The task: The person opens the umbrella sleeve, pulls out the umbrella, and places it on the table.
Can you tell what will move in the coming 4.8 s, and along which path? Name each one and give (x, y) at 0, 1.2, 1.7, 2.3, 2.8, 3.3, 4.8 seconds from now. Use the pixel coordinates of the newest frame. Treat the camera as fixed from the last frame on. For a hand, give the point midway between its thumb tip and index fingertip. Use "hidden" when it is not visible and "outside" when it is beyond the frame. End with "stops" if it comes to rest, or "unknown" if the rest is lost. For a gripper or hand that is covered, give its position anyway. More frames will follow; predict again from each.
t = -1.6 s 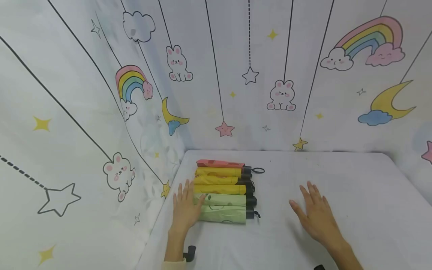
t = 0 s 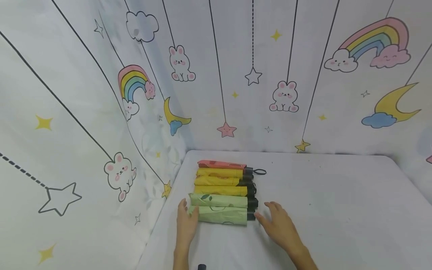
left hand: (191, 204) (183, 209) stops
right hand: (262, 210) (255, 215) (254, 213) (252, 217) (251, 217) (252, 216) (271, 216)

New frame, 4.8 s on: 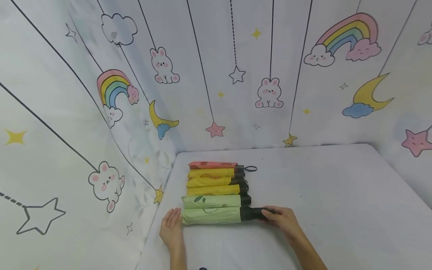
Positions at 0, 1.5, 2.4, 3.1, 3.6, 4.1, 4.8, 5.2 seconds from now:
black and green folding umbrella: (251, 214) (256, 213) (260, 213) (267, 213) (274, 214) (282, 216) (289, 221) (291, 224)
right hand: (264, 211) (280, 209) (291, 209) (299, 209) (306, 211) (312, 213) (323, 219) (325, 223)

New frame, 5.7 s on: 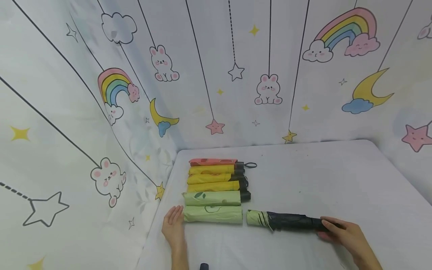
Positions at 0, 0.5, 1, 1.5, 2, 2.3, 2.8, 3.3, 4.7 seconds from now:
left hand: (179, 211) (178, 211) (176, 210) (174, 206) (176, 200) (178, 197) (178, 194) (180, 191) (182, 191)
right hand: (323, 221) (323, 220) (331, 212) (314, 201) (290, 194) (278, 192) (260, 187) (251, 189) (248, 198)

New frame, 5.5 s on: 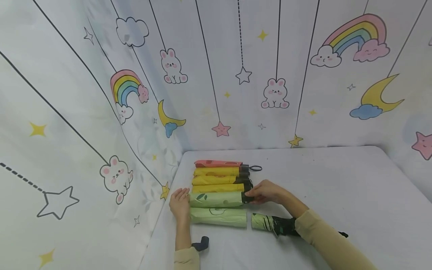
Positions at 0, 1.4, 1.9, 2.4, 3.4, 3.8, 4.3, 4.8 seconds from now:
black and green folding umbrella: (247, 197) (247, 196) (248, 195) (250, 195) (253, 195) (254, 195) (257, 195) (258, 197)
right hand: (248, 197) (253, 194) (256, 193) (259, 194) (268, 192) (272, 193) (277, 194) (281, 195)

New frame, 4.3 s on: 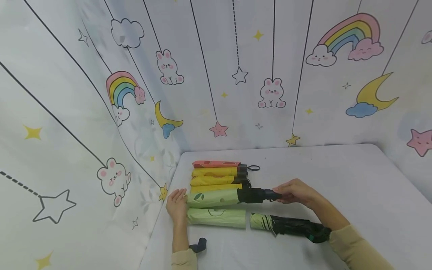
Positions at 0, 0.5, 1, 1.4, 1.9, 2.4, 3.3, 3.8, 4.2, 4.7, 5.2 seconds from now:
black and green folding umbrella: (255, 195) (256, 197) (259, 197) (263, 197) (268, 198) (275, 201) (284, 205) (287, 207) (291, 209) stops
right hand: (275, 193) (279, 194) (285, 194) (291, 195) (300, 197) (307, 200) (317, 205) (322, 207) (326, 209) (326, 210) (324, 206)

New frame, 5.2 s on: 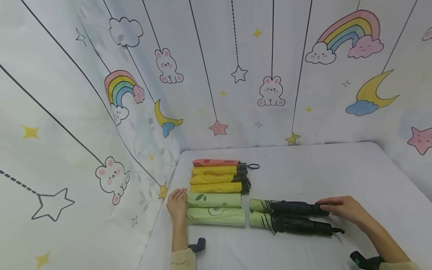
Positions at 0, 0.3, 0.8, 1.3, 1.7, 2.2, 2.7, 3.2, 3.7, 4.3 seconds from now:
left hand: (183, 192) (182, 192) (182, 187) (184, 183) (186, 181) (191, 182) (189, 184) (187, 186) stops
right hand: (323, 205) (321, 200) (301, 191) (280, 184) (263, 181) (251, 185) (248, 188) (246, 190) (243, 187) (243, 183)

